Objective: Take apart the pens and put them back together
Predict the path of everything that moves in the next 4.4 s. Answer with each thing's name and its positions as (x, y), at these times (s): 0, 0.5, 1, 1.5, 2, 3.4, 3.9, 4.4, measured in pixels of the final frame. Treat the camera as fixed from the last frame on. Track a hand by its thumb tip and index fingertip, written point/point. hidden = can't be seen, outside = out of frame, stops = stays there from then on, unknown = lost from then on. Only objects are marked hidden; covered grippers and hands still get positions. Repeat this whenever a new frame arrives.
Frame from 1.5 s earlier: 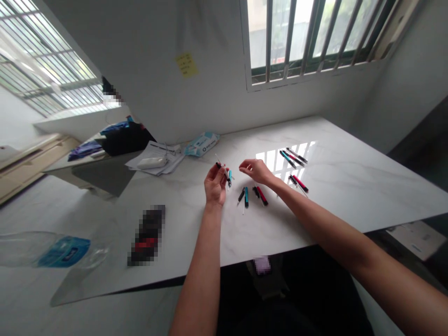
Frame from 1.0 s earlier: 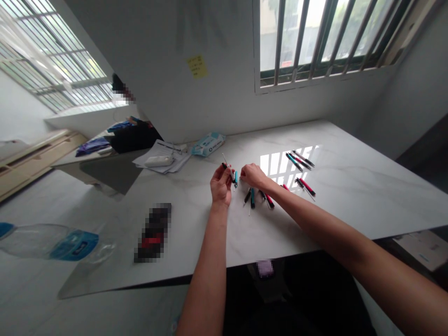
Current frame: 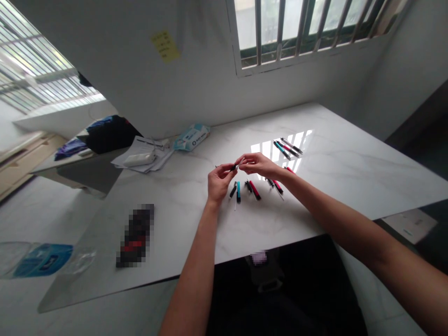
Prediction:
black and grey pen barrel: (228, 173) (222, 173) (233, 181) (233, 182) (234, 182) (228, 179) (229, 178) (224, 172)
thin pen refill: (239, 163) (249, 146) hidden hidden hidden (248, 151) (235, 159) (238, 160)
right hand: (239, 168)/(236, 167) (254, 139)/(253, 139) (238, 164)/(235, 166) (238, 164)/(235, 167) (238, 164)/(235, 167) (245, 149)/(245, 153) (238, 164)/(236, 162) (247, 148)/(249, 146)

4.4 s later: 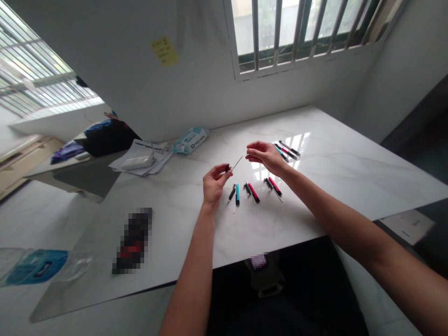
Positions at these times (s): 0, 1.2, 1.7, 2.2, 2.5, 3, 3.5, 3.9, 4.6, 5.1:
black pen grip section: (227, 168) (235, 169) (255, 143) (248, 159) (244, 165) (242, 171) (242, 172) (240, 171) stops
left hand: (235, 171)/(229, 165) (241, 174)/(233, 169) (230, 172)/(226, 165) (228, 173)/(226, 164) (233, 174)/(231, 165) (236, 176)/(236, 166) (236, 177)/(238, 167) (235, 176)/(237, 168) (234, 173)/(234, 167) (235, 173)/(234, 171)
right hand: (246, 151)/(247, 149) (234, 173)/(235, 169) (252, 145)/(249, 141) (247, 163)/(242, 158) (243, 169)/(239, 165) (239, 169)/(238, 168) (240, 168)/(241, 170) (242, 170)/(243, 170) (241, 169)/(240, 168) (240, 166)/(244, 168)

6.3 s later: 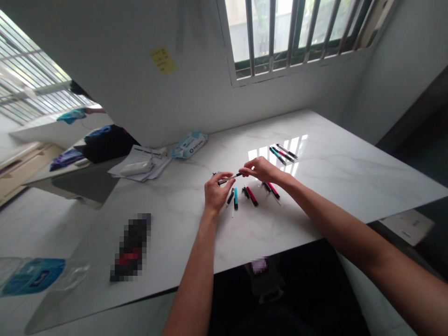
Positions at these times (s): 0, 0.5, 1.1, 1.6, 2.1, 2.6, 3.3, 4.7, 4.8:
black and grey pen barrel: (227, 179) (230, 183) (269, 152) (273, 152) hidden hidden hidden (274, 156) (274, 156)
black pen grip section: hidden hidden hidden hidden (214, 177) (214, 177) (214, 174) (200, 168) (204, 170)
left hand: (235, 179)/(233, 175) (232, 176)/(229, 168) (220, 174)/(220, 170) (219, 175)/(221, 171) (208, 182)/(209, 178) (212, 180)/(217, 164) (216, 180)/(220, 164) (202, 171)/(201, 167) (206, 171)/(205, 168)
right hand: (237, 170)/(244, 179) (241, 183)/(240, 182) (273, 158)/(272, 156) (279, 156)/(279, 154) (270, 154)/(269, 154) (262, 158)/(260, 158) (259, 161)/(256, 160) (214, 171)/(211, 170) (216, 168)/(215, 166)

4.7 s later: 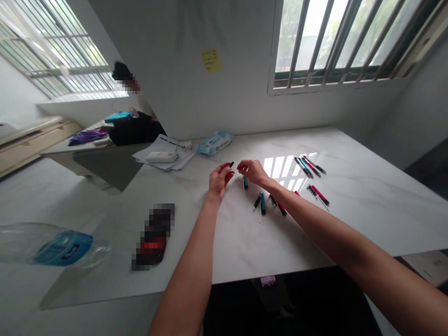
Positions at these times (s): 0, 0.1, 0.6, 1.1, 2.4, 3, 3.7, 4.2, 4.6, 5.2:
teal pen barrel: (246, 182) (246, 182) (246, 182) (246, 182) (246, 182) (246, 182) (246, 182) (246, 180) (240, 176) (227, 168)
black pen grip section: (231, 164) (234, 167) (253, 174) (260, 176) (263, 178) (263, 177) (232, 167) (232, 166) (237, 167) hidden
left hand: (232, 167)/(230, 164) (235, 168)/(233, 165) (254, 176)/(252, 174) (259, 178)/(258, 176) (263, 180)/(261, 178) (263, 178)/(259, 172) (241, 166)/(236, 162) (240, 168)/(235, 166) (243, 170)/(240, 169) (229, 163)/(225, 163)
right hand: (241, 170)/(237, 169) (244, 168)/(243, 165) (270, 173)/(271, 168) (266, 176)/(267, 172) (267, 178)/(267, 181) (266, 179)/(268, 181) (255, 185)/(251, 164) (248, 188)/(241, 164) (241, 185)/(237, 159) (239, 185)/(238, 180)

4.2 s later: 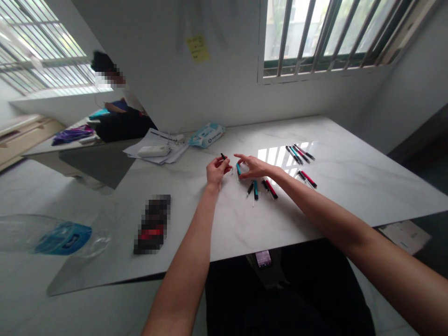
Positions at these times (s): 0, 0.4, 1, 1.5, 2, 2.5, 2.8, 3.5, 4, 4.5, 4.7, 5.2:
teal pen barrel: (239, 170) (232, 165) (219, 159) (223, 161) (236, 165) (236, 164) (237, 164) (226, 160) (228, 161) (234, 163) (235, 165) (238, 166)
thin pen refill: hidden hidden hidden (238, 176) (238, 176) (238, 176) (238, 176) (237, 170) (240, 163) (250, 153) (253, 142) (249, 149)
left hand: (232, 158)/(227, 157) (234, 160)/(232, 160) (220, 154)/(217, 154) (227, 157)/(222, 155) (242, 167)/(239, 163) (242, 166)/(239, 164) (241, 166)/(238, 164) (231, 160)/(228, 157) (233, 160)/(229, 158) (239, 163)/(234, 161) (241, 163)/(236, 161) (244, 165)/(239, 164)
right hand: (241, 178)/(233, 155) (234, 175)/(228, 150) (232, 175)/(231, 171) (240, 165)/(237, 166) (246, 157)/(239, 155) (242, 158)/(240, 158) (241, 161)/(241, 160) (242, 175)/(237, 178) (243, 161)/(241, 164) (248, 154)/(246, 152) (245, 151)/(244, 152) (240, 158)/(242, 159)

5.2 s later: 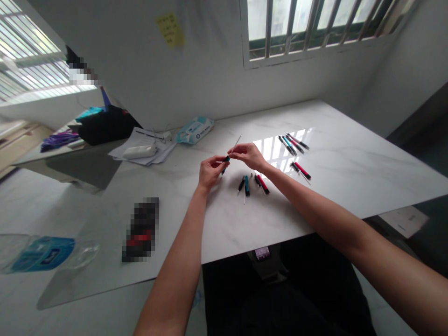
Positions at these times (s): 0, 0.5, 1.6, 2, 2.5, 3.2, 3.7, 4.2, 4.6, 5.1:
teal pen barrel: (225, 163) (204, 155) (227, 165) (229, 165) (232, 166) (236, 168) (227, 163) (229, 164) (228, 164) (238, 168)
black pen grip section: hidden hidden hidden hidden hidden (245, 154) (259, 152) (258, 155) (258, 155) (254, 161)
thin pen refill: (235, 145) (191, 141) (244, 158) (247, 158) (248, 161) (249, 162) (244, 156) (245, 159) (245, 158) hidden
left hand: (232, 162)/(228, 160) (206, 152)/(203, 150) (233, 165)/(235, 162) (234, 165)/(236, 163) (238, 166)/(240, 164) (243, 167)/(242, 165) (233, 162)/(233, 161) (234, 164)/(234, 162) (235, 164)/(235, 162) (244, 168)/(244, 166)
right hand: (227, 154)/(230, 155) (232, 163)/(225, 162) (255, 157)/(253, 150) (255, 158)/(251, 150) (253, 161)/(249, 155) (250, 154)/(250, 153) (254, 155)/(251, 151) (254, 159)/(252, 155) (254, 159)/(253, 157) (248, 165)/(247, 164)

